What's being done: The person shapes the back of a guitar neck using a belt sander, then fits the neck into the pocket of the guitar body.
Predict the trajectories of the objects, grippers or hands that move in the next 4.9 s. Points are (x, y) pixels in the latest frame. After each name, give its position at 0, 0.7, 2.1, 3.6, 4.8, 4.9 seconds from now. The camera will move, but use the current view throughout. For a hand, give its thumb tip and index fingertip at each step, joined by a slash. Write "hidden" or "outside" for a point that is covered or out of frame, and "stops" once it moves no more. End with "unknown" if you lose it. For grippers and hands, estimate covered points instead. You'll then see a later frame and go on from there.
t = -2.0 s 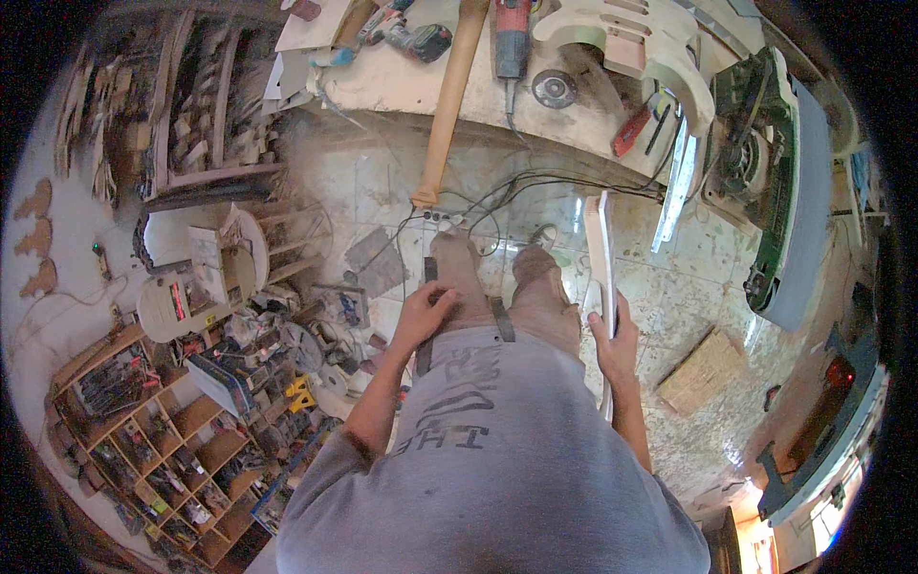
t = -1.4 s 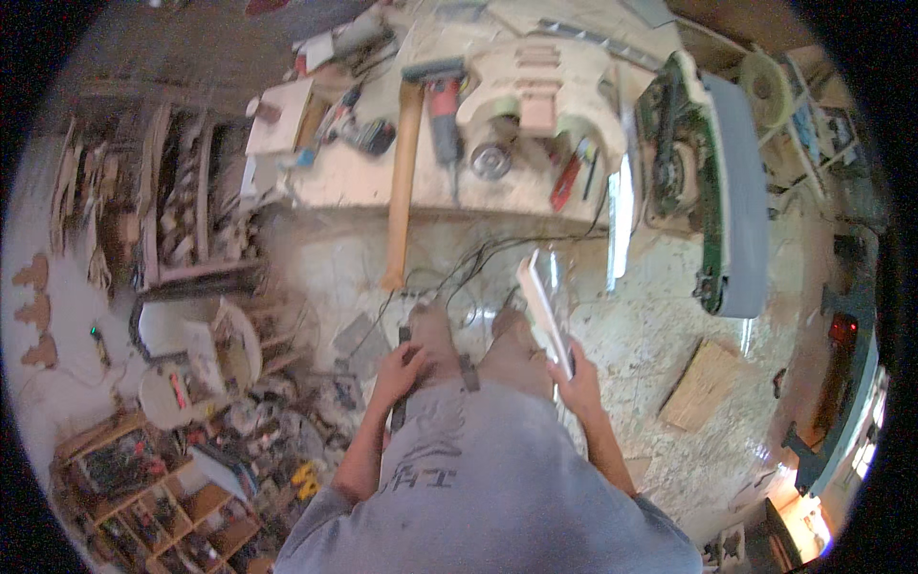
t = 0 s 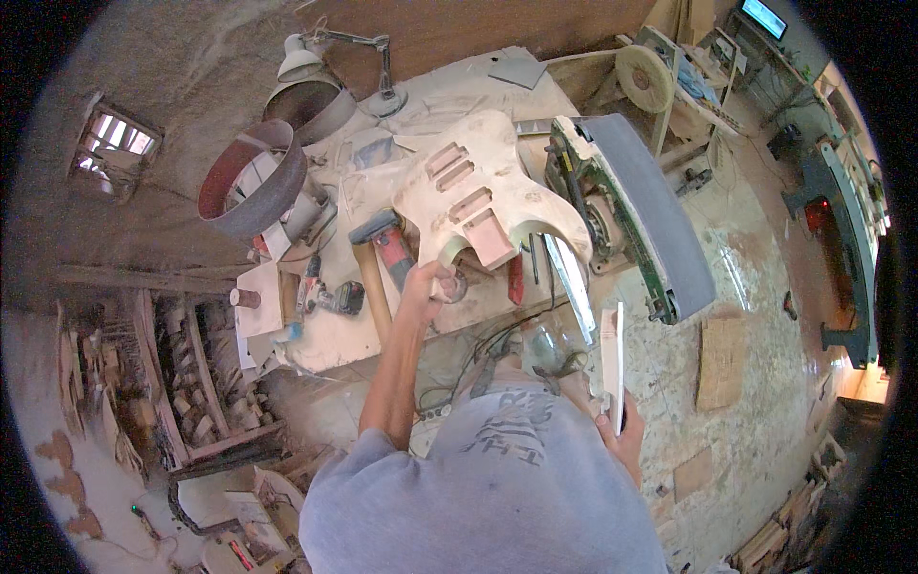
unfinished wooden guitar body: (468, 189) (673, 187) (671, 194) (714, 206) (708, 204) (706, 202)
guitar neck with dark inlaid fretboard: (617, 395) (741, 372) (726, 357) (716, 357) stops
left hand: (443, 269)/(446, 262) (637, 284)/(629, 255) (695, 237)/(695, 233) (683, 257)/(684, 248) (679, 265)/(676, 248) (677, 264)/(676, 245)
right hand: (598, 417)/(616, 388) (728, 397)/(745, 362) (700, 373)/(723, 334) (688, 382)/(711, 341) (682, 393)/(701, 347) (683, 392)/(702, 345)

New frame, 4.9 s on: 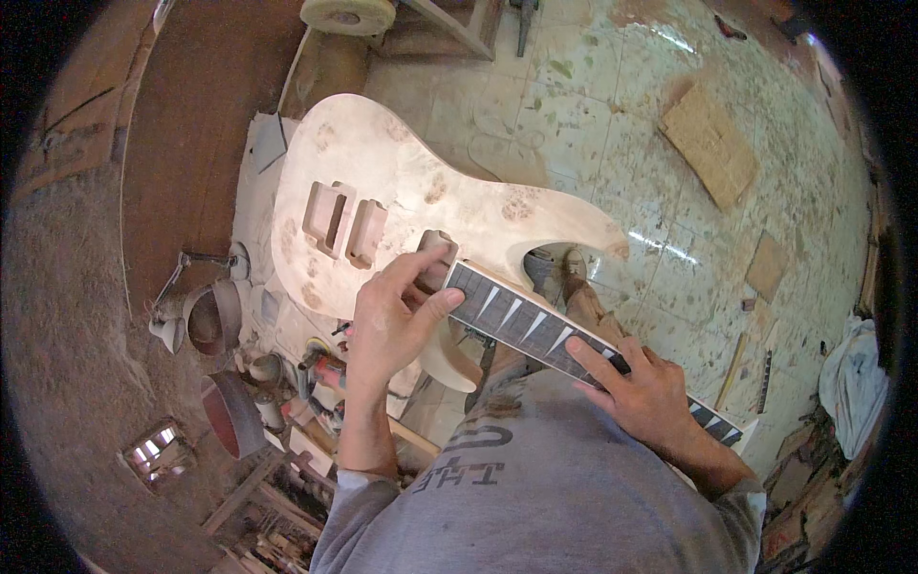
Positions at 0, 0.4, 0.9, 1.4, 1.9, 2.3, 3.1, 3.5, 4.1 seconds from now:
unfinished wooden guitar body: (393, 231) (395, 233) (376, 239) (394, 231) (397, 228) (388, 229) (376, 258) (380, 296) (415, 331)
guitar neck with dark inlaid fretboard: (588, 359) (589, 355) (590, 352) (612, 349) (616, 347) (614, 344) (608, 346) (617, 340) (638, 346)
left hand: (457, 295)/(446, 265) (459, 293)/(447, 274) (442, 296)/(435, 262) (457, 343)/(449, 283) (464, 340)/(451, 284) (491, 309)/(445, 263) (485, 355)/(470, 337) (634, 380)/(647, 356) (714, 390)/(713, 380)
right hand: (590, 392)/(572, 345) (594, 386)/(571, 340) (593, 373)/(567, 321) (604, 375)/(587, 325) (611, 373)/(587, 320) (608, 366)/(581, 308) (590, 359)/(559, 302) (572, 352)/(546, 289) (569, 336)/(538, 274)

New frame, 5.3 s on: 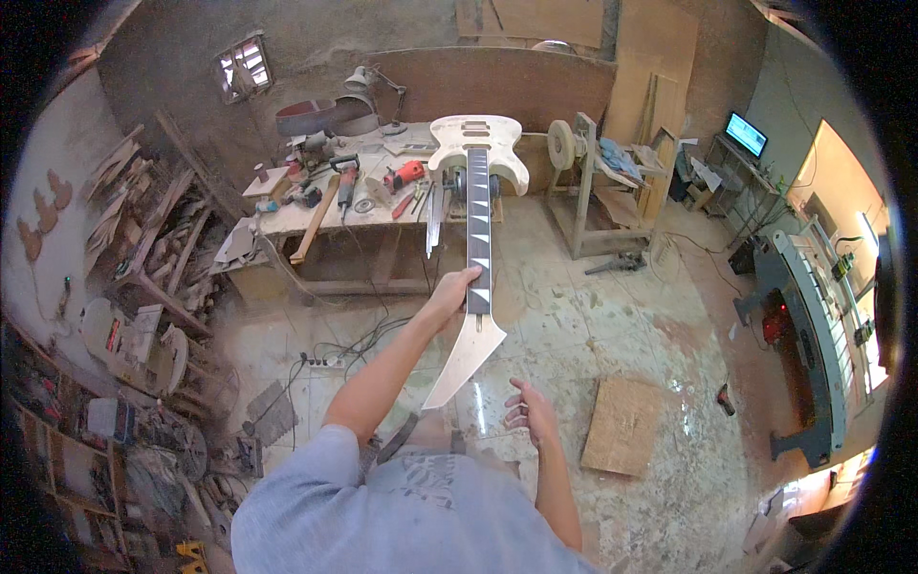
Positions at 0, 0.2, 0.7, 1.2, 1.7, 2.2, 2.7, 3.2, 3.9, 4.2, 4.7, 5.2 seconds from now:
unfinished wooden guitar body: (476, 139) (475, 144) (473, 157) (485, 144) (496, 136) (500, 137) (492, 139) (481, 138) (475, 146) (469, 156) (468, 170) (468, 161)
guitar neck with dark inlaid fretboard: (479, 237) (479, 240) (476, 237) (478, 234) (469, 235) (458, 236) (456, 224) (456, 232) (469, 205) (474, 198) (474, 192) (476, 190)
left hand: (476, 271)/(487, 281) (476, 267)/(487, 277) (474, 257)/(484, 263) (477, 262)/(485, 269) (459, 270)/(464, 292) (459, 165)/(464, 183) (460, 167)/(457, 189) (467, 169)/(469, 188) (468, 178)/(470, 202) stops
right hand: (525, 385)/(512, 384) (531, 382)/(517, 379) (536, 366)/(523, 359) (535, 362)/(519, 360) (487, 317)/(466, 327) (470, 331)/(457, 342) (474, 333)/(454, 349) (527, 166)/(521, 167) (501, 178)/(510, 163) (509, 185)/(509, 170) (514, 197)/(511, 187) (512, 191)/(510, 171)

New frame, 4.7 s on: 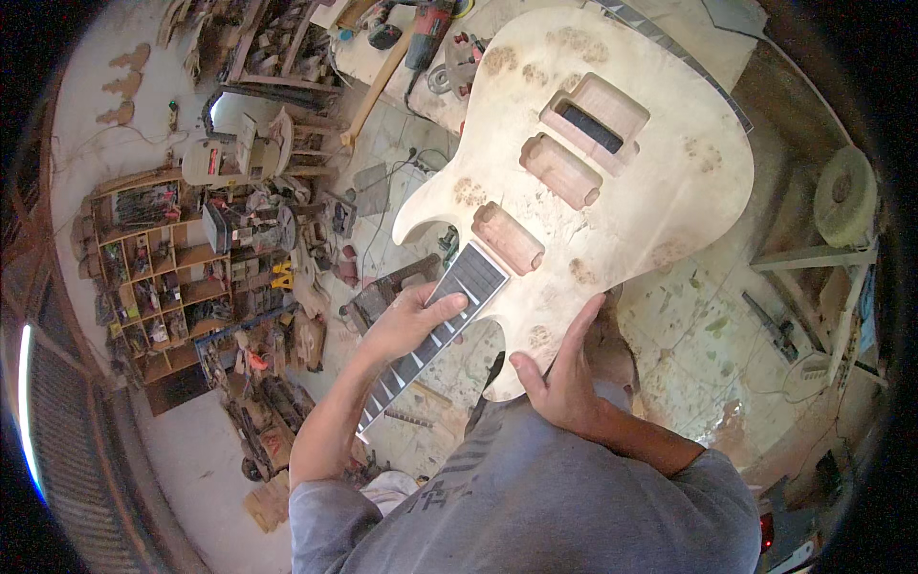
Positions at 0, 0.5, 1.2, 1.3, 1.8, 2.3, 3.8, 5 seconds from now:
unfinished wooden guitar body: (555, 184) (553, 178) (563, 175) (563, 175) (560, 170) (562, 168) (565, 171) (534, 199)
guitar neck with dark inlaid fretboard: (410, 352) (409, 357) (415, 347) (415, 351) (414, 343) (415, 345) (419, 335) (407, 379)
left hand: (464, 297)/(462, 314) (463, 290)/(459, 313) (464, 278)/(458, 303) (467, 282)/(461, 304) (463, 272)/(457, 296) (461, 275)/(456, 300) (454, 270)/(449, 297) (393, 316)/(418, 333)
right hand: (515, 360)/(588, 297) (513, 357)/(595, 288) (482, 253)/(504, 224) (484, 261)/(505, 232) (483, 259)/(503, 224) (483, 257)/(507, 234) (476, 237)/(506, 222) (502, 259)/(529, 239)

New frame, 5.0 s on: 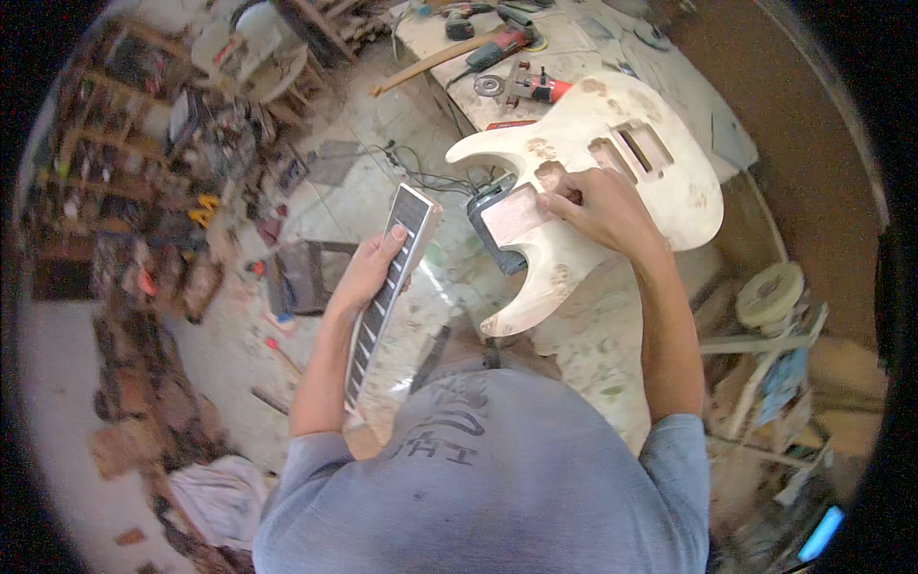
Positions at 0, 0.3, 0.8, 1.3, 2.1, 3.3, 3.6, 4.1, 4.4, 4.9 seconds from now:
guitar neck with dark inlaid fretboard: (379, 301) (385, 318) (385, 315) (433, 250) (437, 253) (437, 253) (442, 250) (441, 254) (433, 263) (439, 263)
left hand: (402, 225)/(407, 259) (408, 262)/(421, 282) (416, 265)/(432, 272) (505, 201)/(497, 215) (511, 211)/(482, 227) (518, 215)/(467, 241) (513, 218)/(466, 243) (511, 221)/(474, 240) (520, 241)/(478, 249) (529, 238)/(483, 255)
right hand: (550, 202)/(565, 203) (565, 201)/(588, 200) (575, 200)/(590, 201) (571, 192)/(580, 195) (559, 198)/(567, 200) (536, 209)/(559, 203) (538, 212)/(557, 197) (537, 213)/(562, 209) (547, 222)/(570, 224) (549, 224)/(572, 224)

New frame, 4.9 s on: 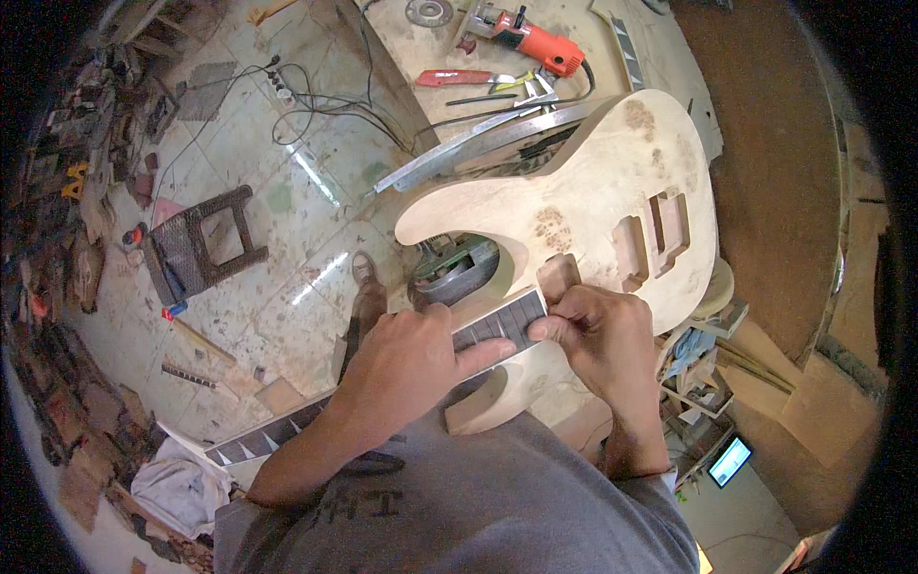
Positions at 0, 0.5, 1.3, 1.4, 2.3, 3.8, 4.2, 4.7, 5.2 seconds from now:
unfinished wooden guitar body: (610, 255) (610, 259) (621, 254) (620, 254) (619, 250) stops
guitar neck with dark inlaid fretboard: (384, 376) (378, 375) (374, 355) (373, 352) (355, 358) stops
left hand: (505, 350)/(435, 345) (501, 344)/(435, 335) (467, 315)/(432, 313) (467, 313)/(433, 308) (471, 292)/(417, 297) (470, 287)/(405, 299) (467, 287)/(406, 291) (473, 294)/(423, 277) (468, 286)/(411, 282)
right hand: (533, 331)/(556, 321) (531, 323)/(553, 314) (520, 297)/(548, 277) (521, 295)/(549, 274) (533, 268)/(539, 253) (567, 245)/(546, 248) stops

